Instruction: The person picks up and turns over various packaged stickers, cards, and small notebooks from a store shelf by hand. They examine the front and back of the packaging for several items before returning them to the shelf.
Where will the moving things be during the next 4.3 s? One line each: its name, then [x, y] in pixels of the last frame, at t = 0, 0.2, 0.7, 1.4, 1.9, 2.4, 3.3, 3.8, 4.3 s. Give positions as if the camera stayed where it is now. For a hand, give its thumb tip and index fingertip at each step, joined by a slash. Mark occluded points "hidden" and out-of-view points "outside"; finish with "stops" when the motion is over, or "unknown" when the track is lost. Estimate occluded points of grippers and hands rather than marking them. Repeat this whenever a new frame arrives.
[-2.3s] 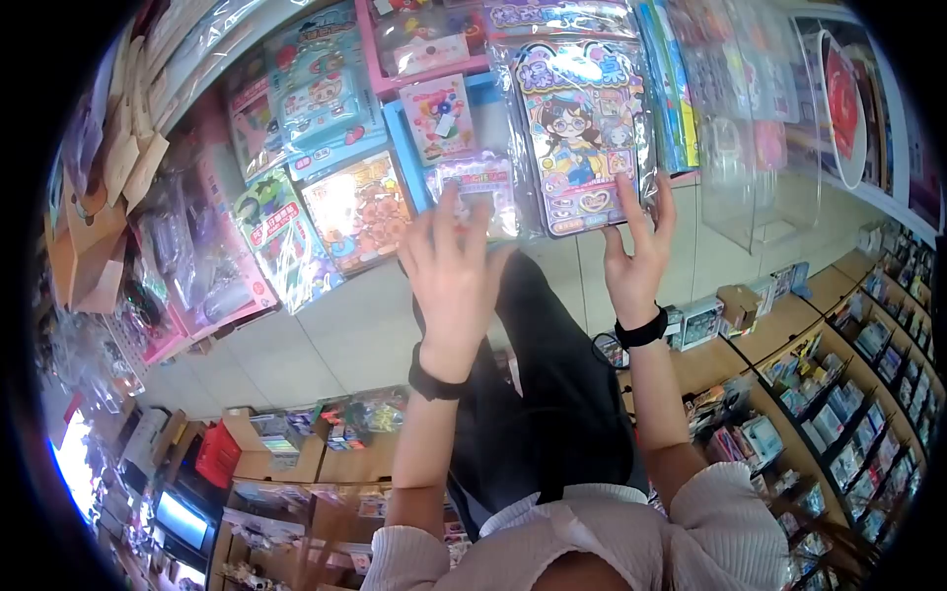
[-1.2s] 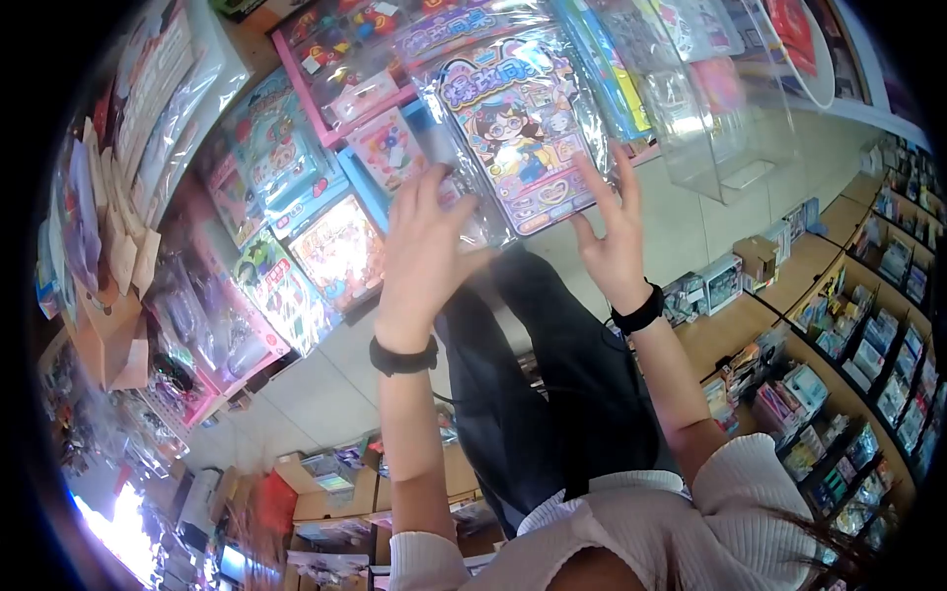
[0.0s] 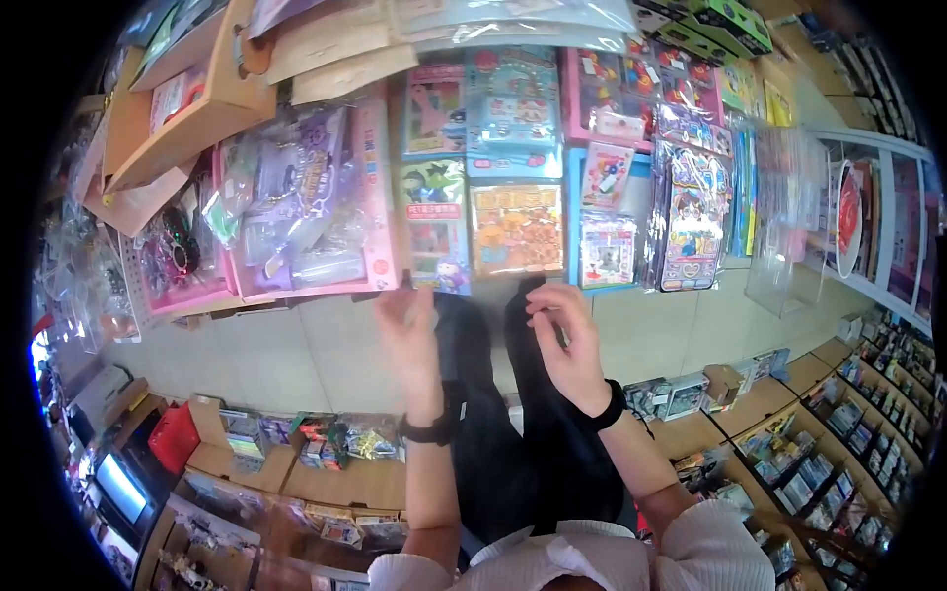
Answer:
green card pack with red label: [435, 226] [432, 231] [611, 236] [625, 252] [611, 221] [438, 110] [523, 102] [537, 97] hidden
light blue cartoon blister package: [513, 114] [513, 114] [513, 114] [524, 114] [435, 225] [362, 282] [398, 266] [473, 141] [521, 114]
left hand: [420, 289]/[404, 284] [430, 291]/[434, 282] [504, 214]/[482, 187] [517, 129]/[478, 114] [403, 310]/[390, 265] [336, 364]/[329, 332] [371, 343]/[365, 311] [444, 186]/[425, 160] [512, 129]/[483, 107]
right hand: [539, 315]/[534, 298] [509, 308]/[504, 295] [622, 268]/[625, 251] [632, 291]/[641, 273] [624, 265]/[646, 238] [458, 123]/[482, 83] [563, 136]/[563, 108] [555, 204]/[548, 179] [558, 263]/[551, 242]

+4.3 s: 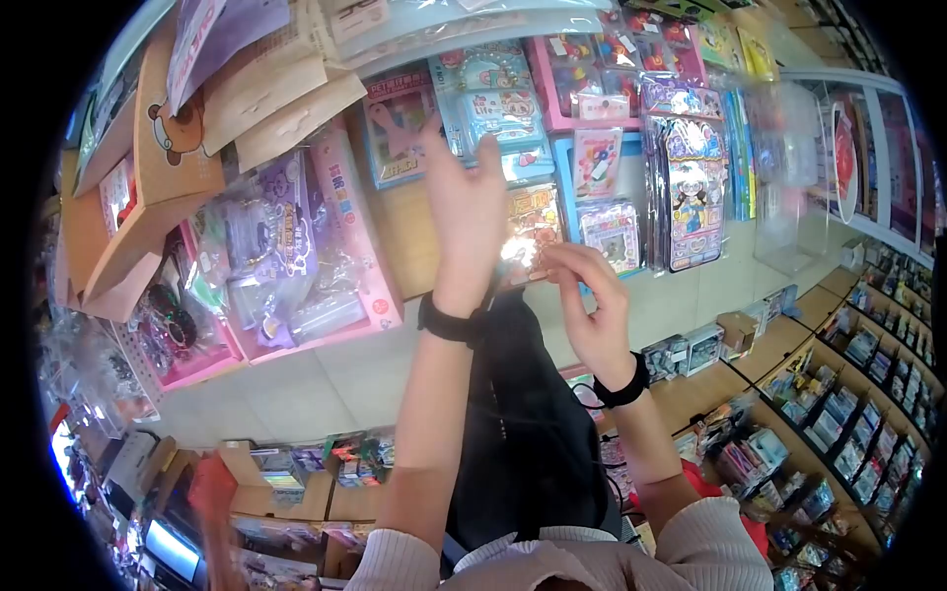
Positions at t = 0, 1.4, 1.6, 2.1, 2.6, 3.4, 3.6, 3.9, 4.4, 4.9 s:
purple cartoon blister package: [269, 225] [269, 225] [269, 225] [266, 230] [309, 237] [306, 341] [380, 394] [521, 376] [631, 270] [493, 292]
left hand: [487, 135]/[450, 115] [357, 356]/[346, 328] [264, 386]/[263, 368] [225, 384]/[225, 368] [228, 387]/[222, 363] [326, 405]/[300, 361] [393, 451]/[369, 403] [481, 416]/[468, 368] [589, 327]/[569, 286] [479, 343]/[455, 323]
right hand: [563, 271]/[552, 252] [432, 320]/[416, 309] [347, 344]/[327, 335] [288, 269]/[312, 246] [404, 233]/[402, 233] [371, 424]/[382, 363] [438, 446]/[452, 401] [534, 442]/[549, 404] [650, 330]/[644, 286] [545, 332]/[540, 303]

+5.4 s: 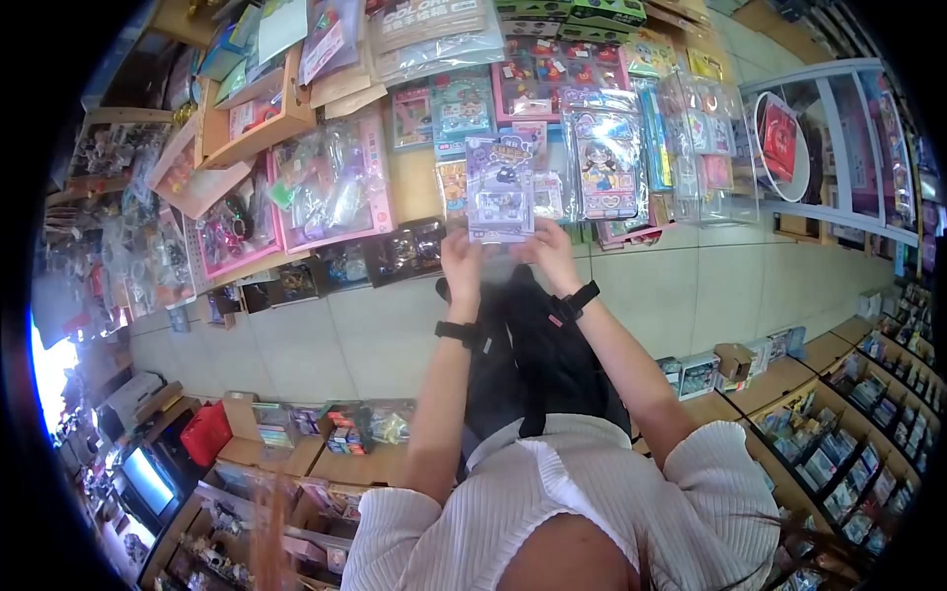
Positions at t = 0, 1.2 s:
purple cartoon blister package: [500, 188] [473, 185]
left hand: [476, 239]/[465, 229] [308, 246]/[322, 244]
right hand: [527, 238]/[528, 219] [380, 225]/[396, 207]

